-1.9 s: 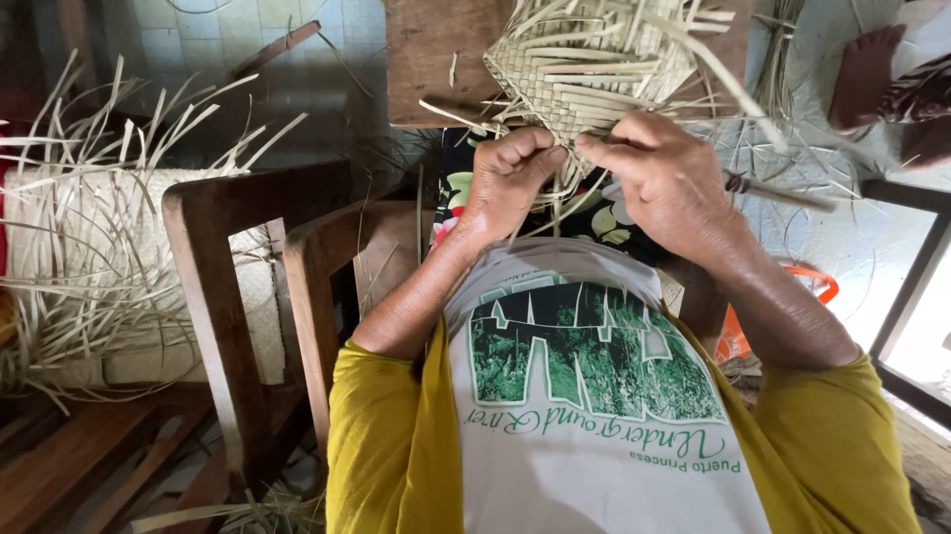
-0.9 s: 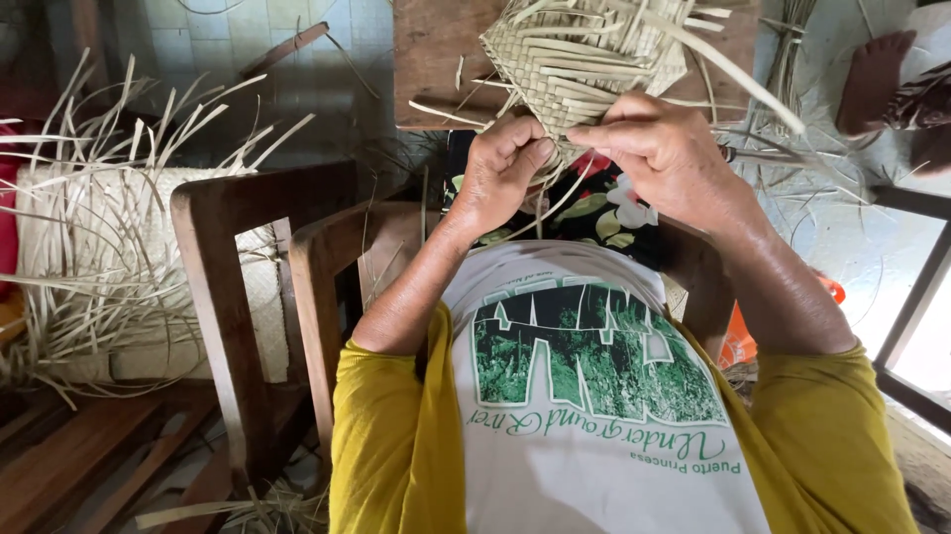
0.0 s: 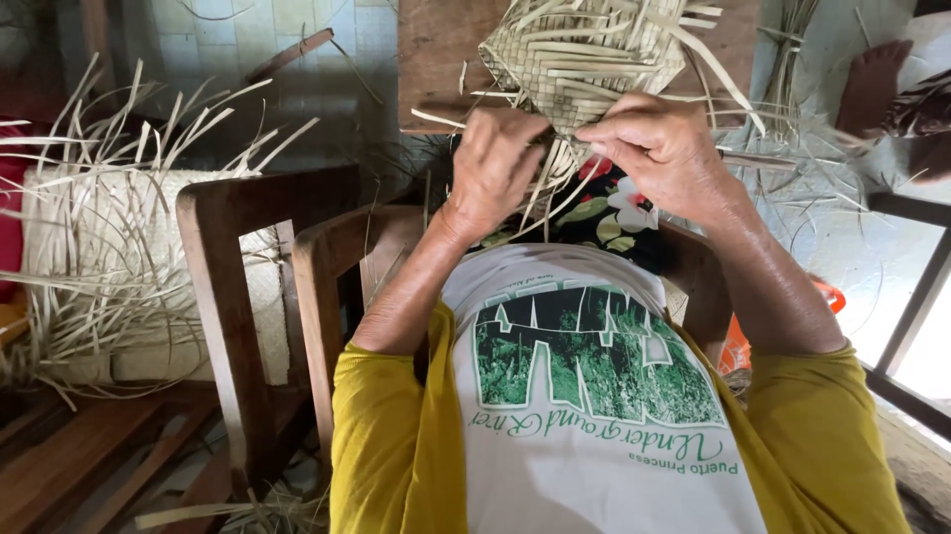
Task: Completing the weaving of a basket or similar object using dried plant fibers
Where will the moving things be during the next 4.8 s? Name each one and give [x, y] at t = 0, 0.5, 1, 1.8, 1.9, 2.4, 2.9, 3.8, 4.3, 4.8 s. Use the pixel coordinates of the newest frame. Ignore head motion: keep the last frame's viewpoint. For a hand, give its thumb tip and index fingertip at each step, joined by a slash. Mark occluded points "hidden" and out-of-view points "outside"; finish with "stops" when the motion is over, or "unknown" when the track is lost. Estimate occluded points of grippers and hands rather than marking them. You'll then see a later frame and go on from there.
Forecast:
partly woven straw basket: [581, 59] [582, 63] [586, 65] [590, 60] [588, 58] [586, 62] [582, 69] [561, 58] [580, 55] [578, 59]
small knife with wrapped handle: [740, 159] [735, 158] [744, 161] [755, 162] [749, 160] [755, 157] [754, 172] [730, 191] [759, 237] hidden
left hand: [538, 138]/[540, 117] [555, 215]/[560, 205] [551, 156]/[551, 145] [566, 143]/[557, 102] [564, 142]/[575, 120] [536, 120]/[552, 124] [576, 148]/[562, 157] [525, 131]/[527, 147] [538, 115]/[528, 112] [546, 141]/[544, 117]
right hand: [589, 145]/[575, 131] [586, 141]/[576, 138] [594, 145]/[582, 134] [591, 142]/[583, 134] [588, 141]/[581, 140] [598, 151]/[577, 139] [627, 150]/[575, 145] [613, 150]/[563, 135] [656, 187]/[608, 162] [671, 205]/[653, 171]

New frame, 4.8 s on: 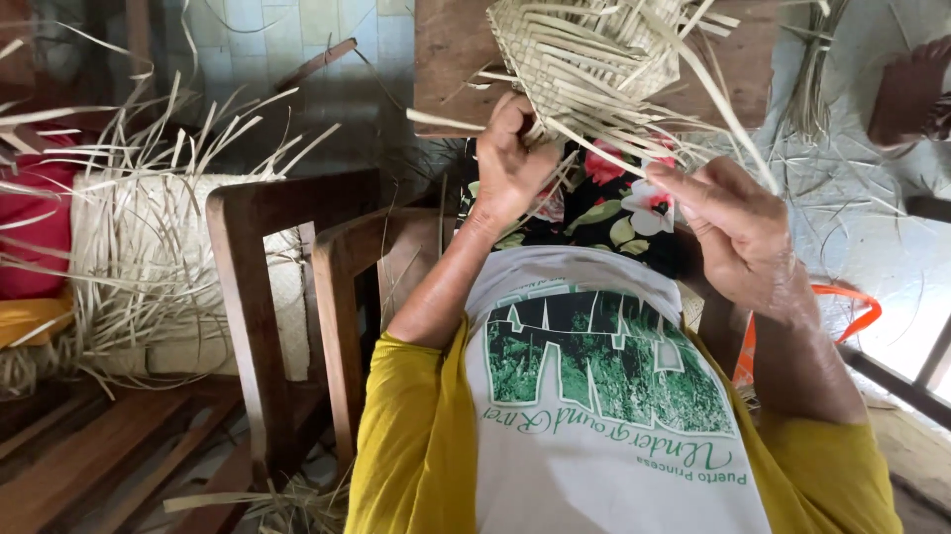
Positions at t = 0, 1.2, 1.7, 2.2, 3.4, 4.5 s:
small knife with wrapped handle: hidden [743, 204] [729, 195] [742, 189] [743, 186] [749, 183]
left hand: [557, 141]/[554, 117] [542, 122]/[533, 156] [559, 123]/[542, 161] [555, 157]/[557, 131] [551, 149]/[548, 150] [549, 145]/[548, 142]
right hand: [680, 203]/[661, 169] [618, 160]/[583, 141] [600, 156]/[582, 141] [602, 152]/[589, 146] [596, 154]/[587, 145] [602, 157]/[595, 149]

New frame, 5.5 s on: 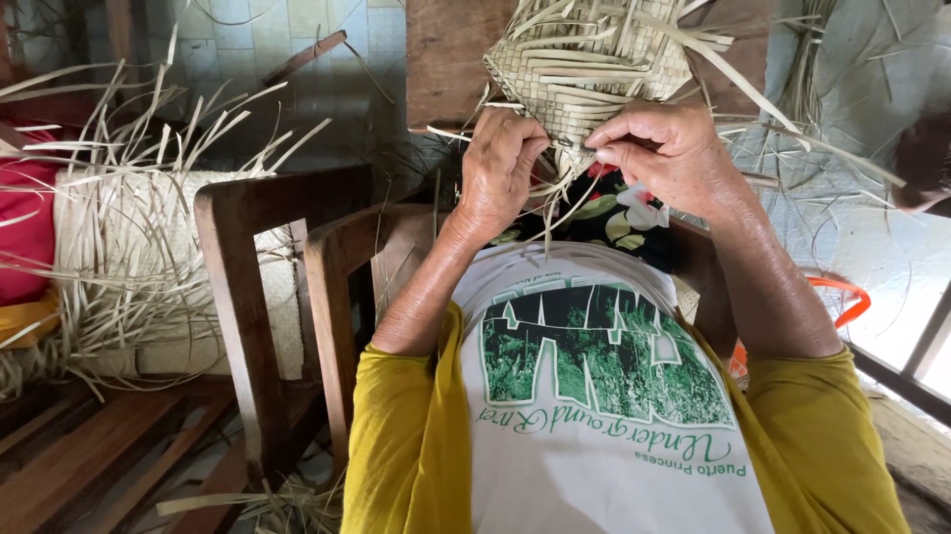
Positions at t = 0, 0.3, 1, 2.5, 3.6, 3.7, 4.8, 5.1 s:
small knife with wrapped handle: [750, 178] [756, 179] [740, 182] [773, 235] [736, 189] [736, 189] [738, 179] [738, 178]
left hand: [545, 139]/[541, 137] [543, 144]/[540, 145] [565, 145]/[545, 122] [557, 111]/[541, 136] [524, 120]/[515, 156] [525, 121]/[518, 156] [555, 152]/[560, 121] [539, 171]/[544, 160]
right hand: [597, 153]/[589, 143] [601, 152]/[594, 141] [594, 149]/[582, 144] [671, 179]/[626, 159] [607, 149]/[578, 140] [608, 147]/[579, 140] [603, 147]/[589, 144] [599, 148]/[586, 145]

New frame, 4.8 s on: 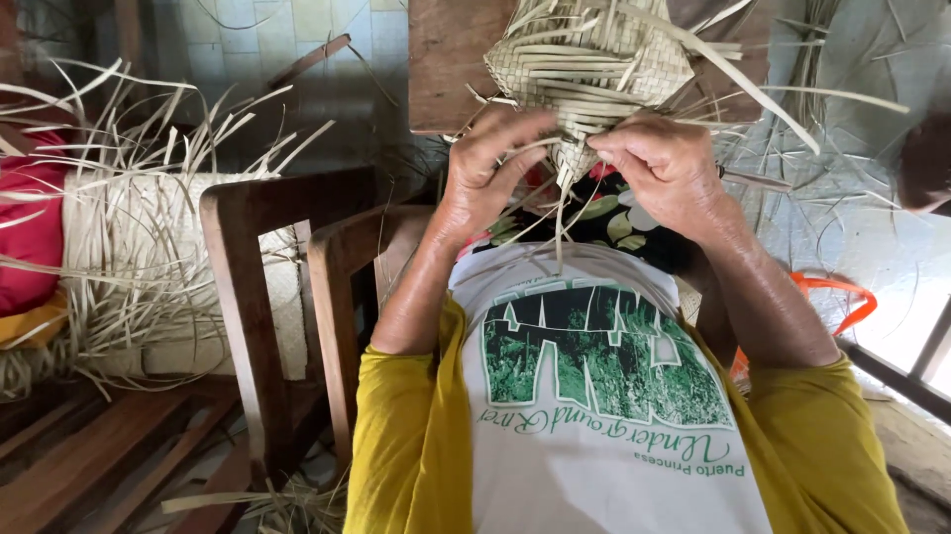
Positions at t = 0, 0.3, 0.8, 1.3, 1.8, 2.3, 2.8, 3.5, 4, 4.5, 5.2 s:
small knife with wrapped handle: [739, 178] [738, 177] [742, 177] [738, 177] [739, 173] [739, 173] [739, 183] [740, 205] [738, 194] [735, 181] [748, 193]
left hand: [555, 151]/[560, 120] [538, 170]/[544, 159] [563, 145]/[552, 143] [566, 149]/[559, 140] [561, 147]/[557, 141] [572, 151]/[564, 127] [556, 159]/[551, 137] [569, 123]/[554, 134] [572, 120]/[557, 134] [559, 127]/[552, 156] [558, 140]/[559, 155]
right hand: [603, 147]/[590, 143] [599, 147]/[587, 145] [599, 151]/[591, 142] [589, 152]/[584, 147] [592, 149]/[586, 145] [588, 149]/[585, 148] [593, 137]/[586, 122] [634, 162]/[588, 138] [660, 201]/[647, 187] [604, 144]/[571, 126] [614, 155]/[584, 148]

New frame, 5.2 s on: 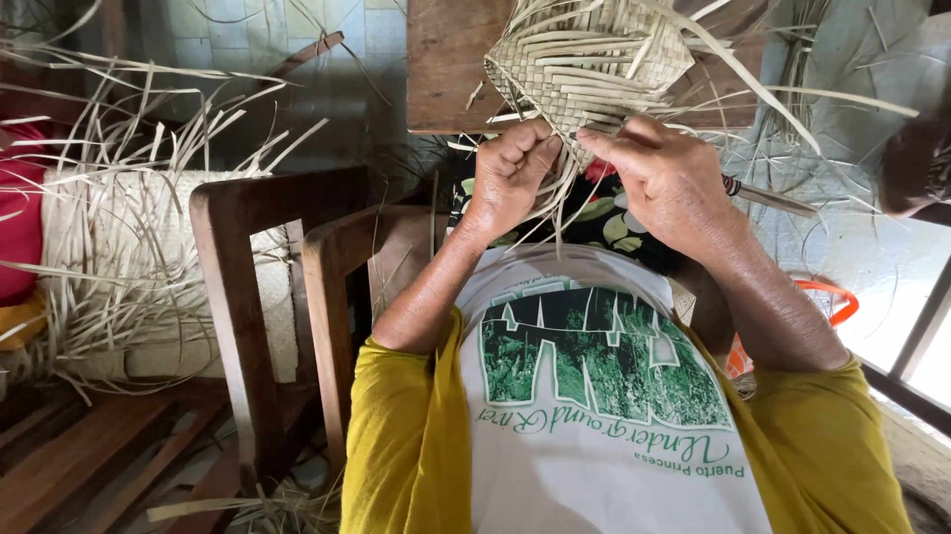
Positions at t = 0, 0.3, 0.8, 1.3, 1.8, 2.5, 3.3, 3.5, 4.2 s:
small knife with wrapped handle: [752, 193] [760, 200] [765, 158] [761, 163] [774, 177] [750, 161] stops
left hand: [563, 138]/[564, 154] [558, 144]/[561, 155] [557, 140]/[557, 156] [565, 138]/[562, 160] [566, 140]/[570, 160] [567, 140]/[568, 160] [556, 144]/[571, 131] [561, 145]/[574, 137] [557, 152]/[554, 156]
right hand: [619, 154]/[588, 147] [618, 155]/[589, 150] [613, 144]/[581, 150] [610, 144]/[576, 143] [624, 149]/[600, 155] [603, 148]/[586, 148] [601, 138]/[586, 139] stops

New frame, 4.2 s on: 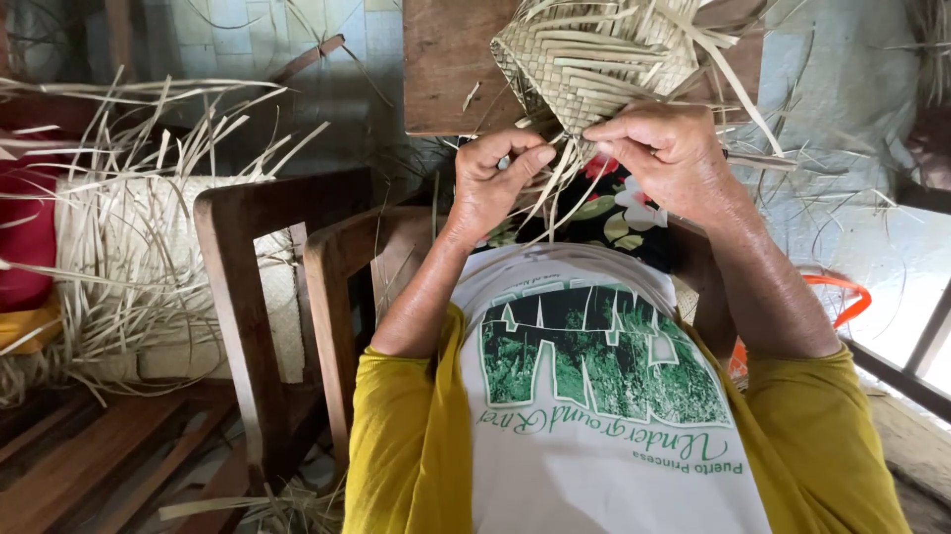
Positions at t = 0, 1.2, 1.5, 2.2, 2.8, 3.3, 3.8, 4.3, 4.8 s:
partly woven straw basket: [591, 62] [592, 59] [593, 58] [590, 54] [577, 62] [576, 50] stops
small knife with wrapped handle: [743, 159] [748, 158] [751, 159] [741, 173] [735, 177] [730, 187] [726, 196] [755, 250] hidden
left hand: [549, 152]/[547, 156] [551, 150]/[553, 145] [563, 150]/[551, 125] [513, 135]/[514, 89] [570, 149]/[547, 156] [473, 125]/[504, 106] [532, 123]/[534, 136] [535, 113]/[530, 118] [537, 137]/[534, 114]
right hand: [593, 139]/[585, 134] [594, 141]/[588, 134] [591, 147]/[585, 141] [593, 136]/[575, 127] [596, 152]/[563, 149] [597, 146]/[561, 120] [608, 148]/[558, 131] [654, 188]/[612, 168] [673, 205]/[652, 174]

